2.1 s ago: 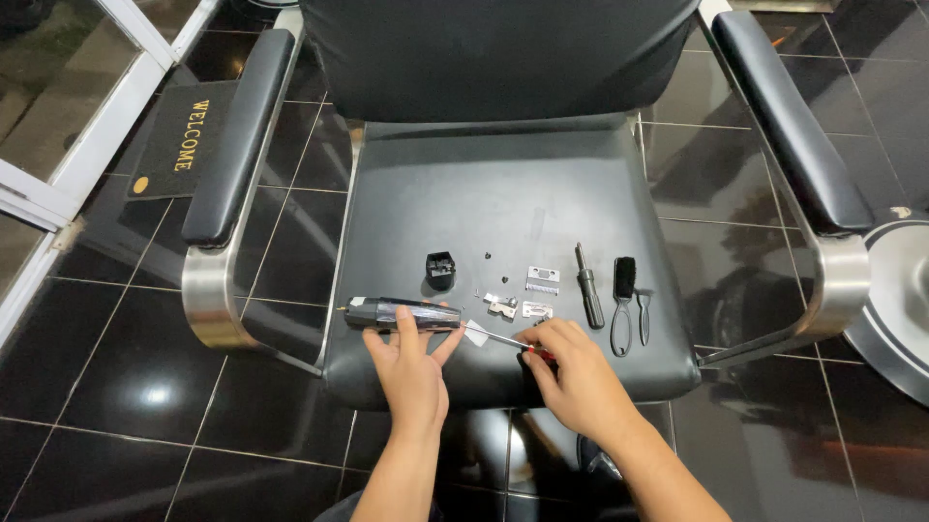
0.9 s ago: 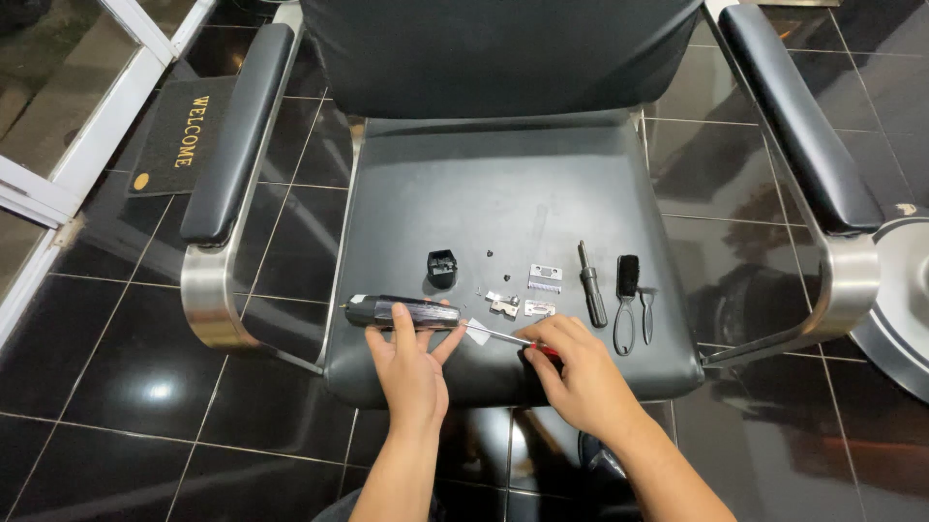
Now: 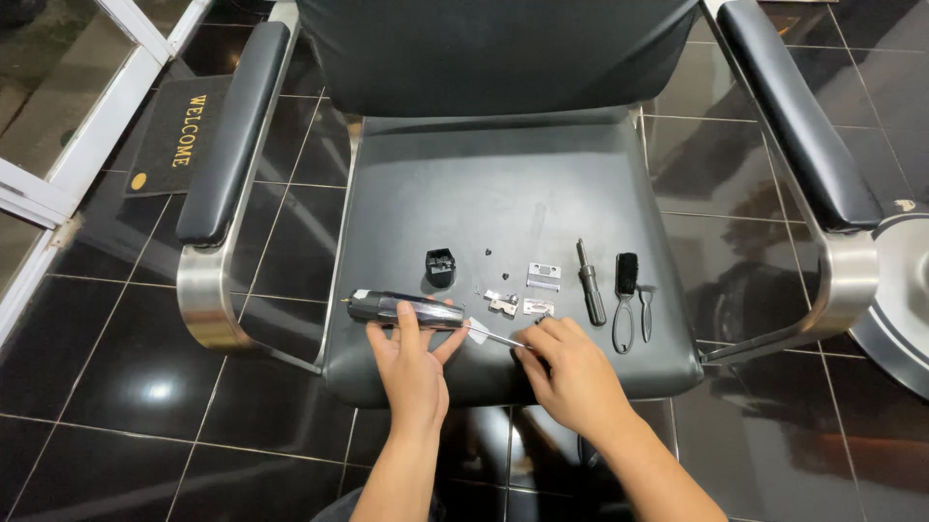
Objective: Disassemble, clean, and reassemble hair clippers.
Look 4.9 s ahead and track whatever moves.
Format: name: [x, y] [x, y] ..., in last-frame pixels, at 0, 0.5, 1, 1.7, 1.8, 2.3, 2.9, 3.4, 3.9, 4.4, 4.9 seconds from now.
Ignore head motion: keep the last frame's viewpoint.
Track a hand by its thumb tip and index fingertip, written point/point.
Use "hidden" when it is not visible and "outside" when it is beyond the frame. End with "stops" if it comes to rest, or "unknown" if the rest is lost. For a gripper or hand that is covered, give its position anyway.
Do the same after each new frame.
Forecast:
black hair clipper body: [390, 309] [394, 308] [392, 308] [393, 308] [394, 308] [394, 307] [395, 308] [394, 307] [368, 307] stops
red-handled screwdriver: [521, 345] [515, 349] [513, 350] [508, 349] [509, 349] [507, 345] [507, 346] [510, 342] [509, 352] [498, 336] [503, 329]
translucent dark clipper housing cover: [434, 315] [437, 316] [435, 313] [435, 311] [436, 310] [437, 310] [438, 309] [436, 310] [411, 310] stops
left hand: [404, 305]/[401, 297] [406, 305]/[402, 297] [406, 306]/[402, 297] [407, 307]/[393, 296] [408, 306]/[395, 297] [410, 305]/[392, 292] [411, 307]/[391, 294] [408, 307]/[396, 296] [374, 306]/[378, 296] [380, 307]/[384, 298] [379, 307]/[384, 300]
right hand: [518, 352]/[519, 344] [511, 353]/[514, 349] [508, 354]/[518, 353] [502, 350]/[509, 350] [502, 349]/[509, 350] [503, 348]/[510, 348] [502, 349]/[508, 349] [508, 345]/[513, 342] [509, 360]/[504, 345] [497, 343]/[499, 332] [500, 338]/[503, 324]

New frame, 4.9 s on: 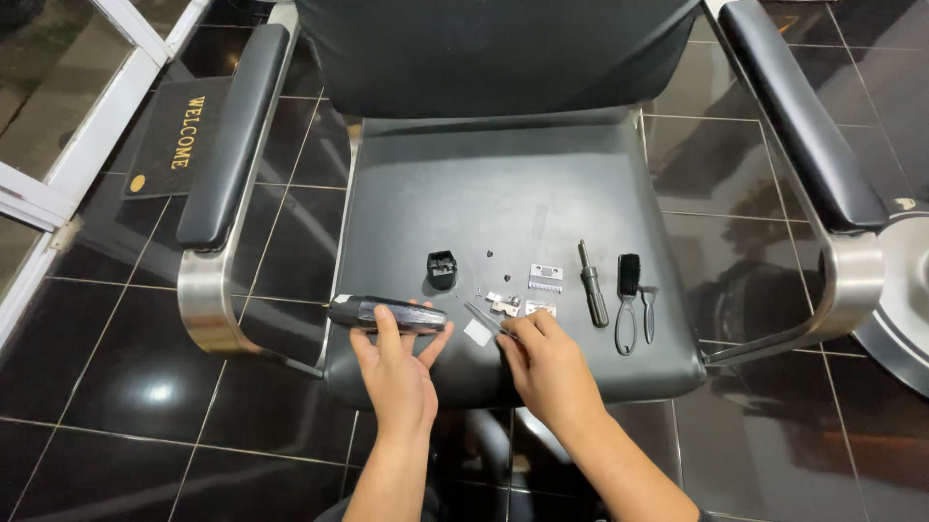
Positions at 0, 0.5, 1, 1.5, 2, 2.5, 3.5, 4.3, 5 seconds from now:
black hair clipper body: [373, 313] [371, 315] [378, 313] [383, 313] [386, 312] [441, 309] [496, 347] stops
red-handled screwdriver: [505, 332] [482, 331] [495, 331] [496, 336] [504, 330] [554, 329] [576, 307] stops
translucent dark clipper housing cover: [415, 319] [414, 319] [419, 320] [424, 321] [427, 319] [474, 334] [498, 383] stops
left hand: [381, 311]/[386, 304] [377, 313]/[379, 306] [385, 312]/[390, 308] [389, 312]/[393, 306] [389, 311]/[399, 304] [426, 314]/[436, 284] [474, 329]/[518, 327] [471, 331]/[513, 331] [467, 330]/[505, 324]
right hand: [502, 341]/[505, 327] [481, 343]/[483, 325] [497, 345]/[498, 327] [498, 350]/[499, 335] [505, 346]/[506, 329] [538, 339]/[538, 335] [578, 344]/[582, 316] [570, 335]/[574, 318] [561, 350]/[567, 341]

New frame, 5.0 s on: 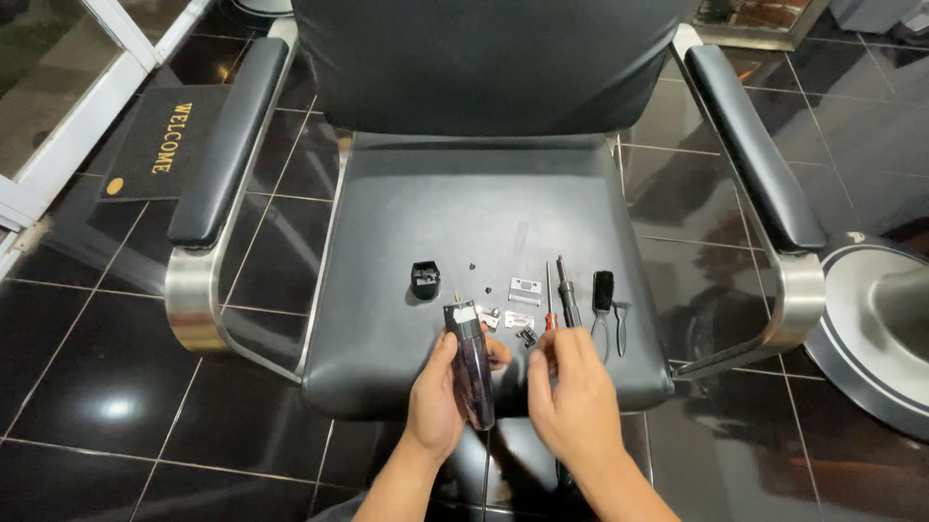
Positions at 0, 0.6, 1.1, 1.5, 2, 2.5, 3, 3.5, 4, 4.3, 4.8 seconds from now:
black hair clipper body: [469, 351] [478, 357] [462, 357] [466, 356] [468, 360] [466, 366] [471, 382] [453, 377] [452, 377] [453, 378] [458, 369]
translucent dark clipper housing cover: [476, 384] [491, 379] [474, 377] [479, 377] [482, 401] [475, 407] [495, 423] [467, 400] [467, 400] [467, 401] [473, 392]
left hand: [448, 334]/[484, 330] [459, 343]/[502, 343] [439, 340]/[474, 338] [439, 339]/[474, 341] [452, 338]/[483, 345] [440, 338]/[474, 357] [464, 345]/[481, 361] [466, 350]/[466, 364] [466, 352]/[463, 368] [466, 352]/[462, 370] [467, 339]/[477, 358]
right hand: [537, 355]/[542, 346] [474, 385]/[467, 368] [455, 384]/[455, 341] [464, 385]/[459, 346] [476, 371]/[463, 386] [468, 379]/[444, 385] [488, 372]/[469, 421] [449, 416]/[463, 394] [449, 417]/[458, 403] [449, 418]/[464, 399] [458, 404]/[487, 345]

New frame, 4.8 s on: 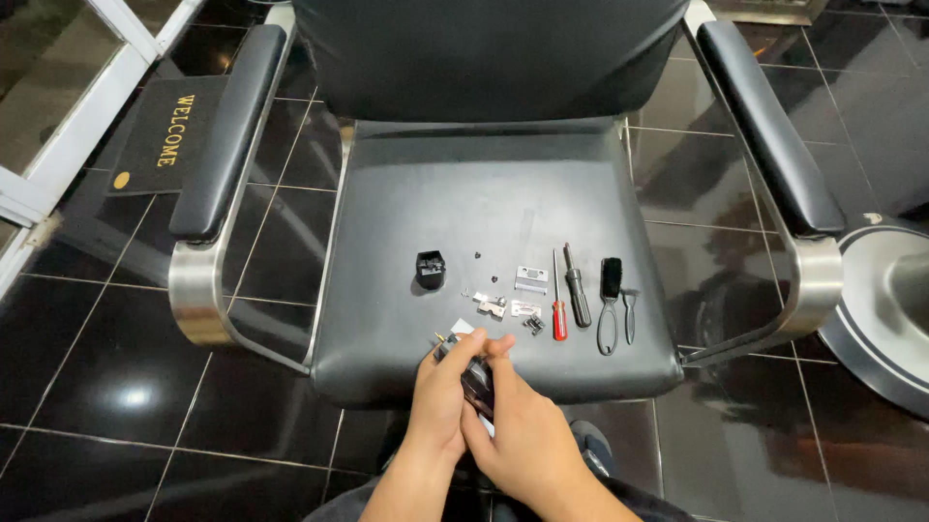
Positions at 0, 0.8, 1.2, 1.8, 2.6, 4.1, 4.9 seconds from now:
black hair clipper body: [464, 370] [468, 381] [470, 382] [415, 370] [420, 374] [440, 371] [452, 374]
translucent dark clipper housing cover: [479, 393] [478, 402] [477, 403] [482, 426] [497, 355] [616, 253] [599, 246]
left hand: [473, 340]/[483, 358] [480, 349]/[482, 365] [481, 350]/[485, 366] [395, 314]/[396, 329] [399, 320]/[413, 332] [407, 329]/[430, 335] [417, 332]/[439, 337]
right hand: [464, 405]/[493, 346] [464, 408]/[505, 371] [464, 411]/[505, 370] [469, 439]/[499, 410] [491, 376]/[507, 329] [620, 264]/[652, 252] [609, 263]/[624, 224]

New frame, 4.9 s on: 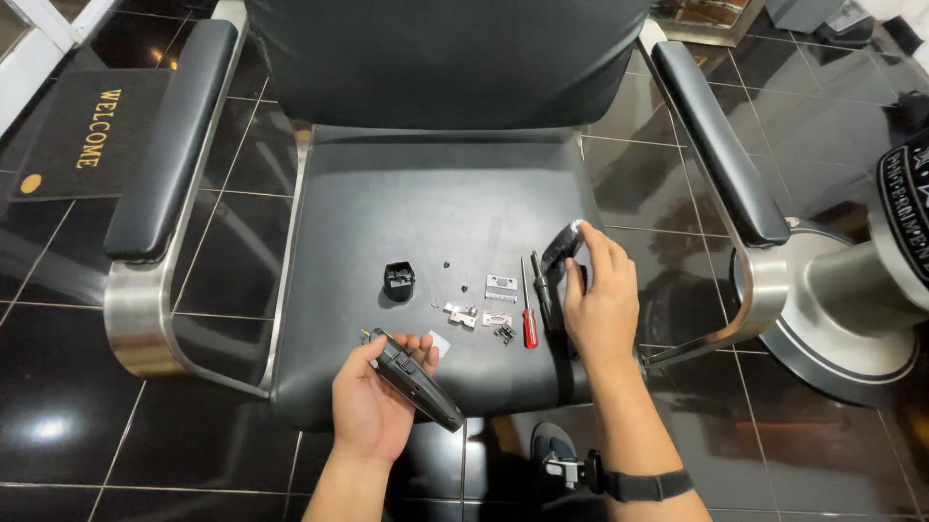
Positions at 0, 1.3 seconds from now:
black hair clipper body: [415, 381] [432, 404]
left hand: [376, 339]/[400, 344] [404, 368]/[448, 345]
right hand: [571, 262]/[585, 224] [490, 381]/[493, 387]

